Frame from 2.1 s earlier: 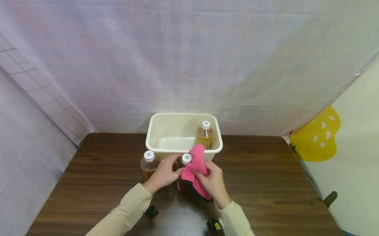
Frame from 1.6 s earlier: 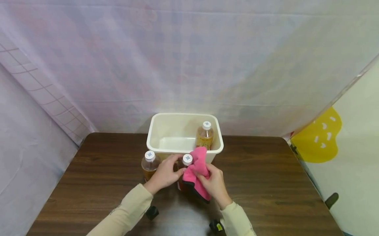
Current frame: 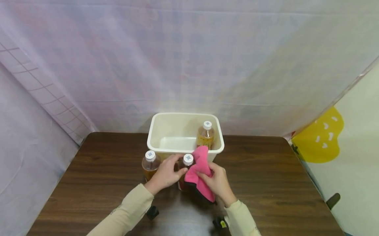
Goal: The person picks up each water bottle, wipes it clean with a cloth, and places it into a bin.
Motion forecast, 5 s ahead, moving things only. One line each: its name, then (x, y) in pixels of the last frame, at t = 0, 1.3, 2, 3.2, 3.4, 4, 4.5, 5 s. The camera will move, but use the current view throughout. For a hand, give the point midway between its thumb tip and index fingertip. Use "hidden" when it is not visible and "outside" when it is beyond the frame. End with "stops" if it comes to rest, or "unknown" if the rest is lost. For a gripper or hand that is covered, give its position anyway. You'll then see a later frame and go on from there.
pink cloth with dark trim: (199, 173) (198, 188) (207, 186) (199, 174) (201, 178) (199, 190) (199, 189) (200, 175)
right hand: (203, 169) (203, 183) (212, 182) (203, 172) (206, 176) (206, 186) (205, 185) (205, 173)

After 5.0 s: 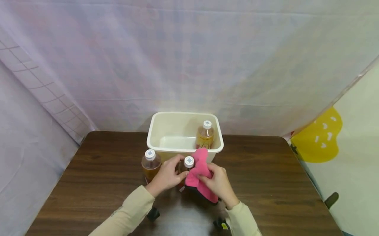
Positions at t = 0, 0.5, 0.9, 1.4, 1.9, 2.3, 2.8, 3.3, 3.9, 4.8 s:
pink cloth with dark trim: (200, 174) (199, 175) (199, 185) (199, 189) (200, 174) (199, 175) (199, 187) (199, 189) (202, 186) (200, 170)
right hand: (204, 172) (204, 173) (204, 182) (205, 185) (204, 172) (204, 173) (204, 183) (204, 185) (207, 183) (204, 168)

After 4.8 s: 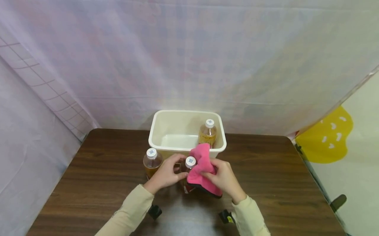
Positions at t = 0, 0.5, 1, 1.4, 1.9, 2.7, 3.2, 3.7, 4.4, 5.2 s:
pink cloth with dark trim: (202, 170) (202, 170) (203, 174) (202, 181) (202, 187) (201, 172) (202, 177) (202, 187) (201, 175) (201, 186)
right hand: (207, 168) (205, 168) (207, 174) (208, 180) (207, 184) (206, 170) (207, 175) (207, 184) (207, 173) (207, 183)

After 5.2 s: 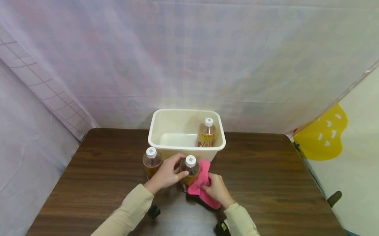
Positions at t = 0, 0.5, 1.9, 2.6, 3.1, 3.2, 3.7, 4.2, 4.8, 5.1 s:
pink cloth with dark trim: (201, 185) (201, 187) (201, 171) (201, 182) (202, 178) (202, 175) (199, 168) (202, 178) (202, 181) (203, 173)
right hand: (207, 182) (206, 182) (205, 171) (206, 181) (206, 177) (206, 173) (204, 167) (207, 178) (206, 180) (208, 173)

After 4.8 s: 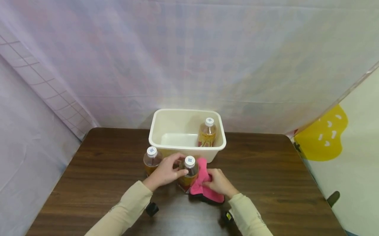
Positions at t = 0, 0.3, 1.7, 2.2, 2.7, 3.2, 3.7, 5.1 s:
pink cloth with dark trim: (202, 181) (204, 172) (202, 180) (202, 180) (202, 181) (202, 181) (203, 181) (248, 178)
right hand: (206, 179) (208, 172) (206, 180) (206, 180) (206, 180) (206, 180) (207, 180) (252, 178)

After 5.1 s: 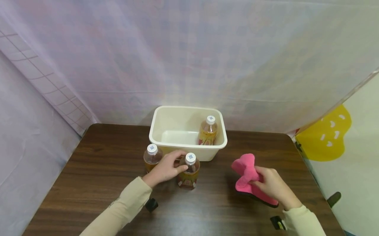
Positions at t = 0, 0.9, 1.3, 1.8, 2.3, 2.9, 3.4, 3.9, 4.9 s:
pink cloth with dark trim: (249, 178) (247, 189) (248, 188) stops
right hand: (253, 178) (249, 186) (247, 185) (248, 184) (247, 183) (245, 164) (232, 149) (224, 146) (225, 146)

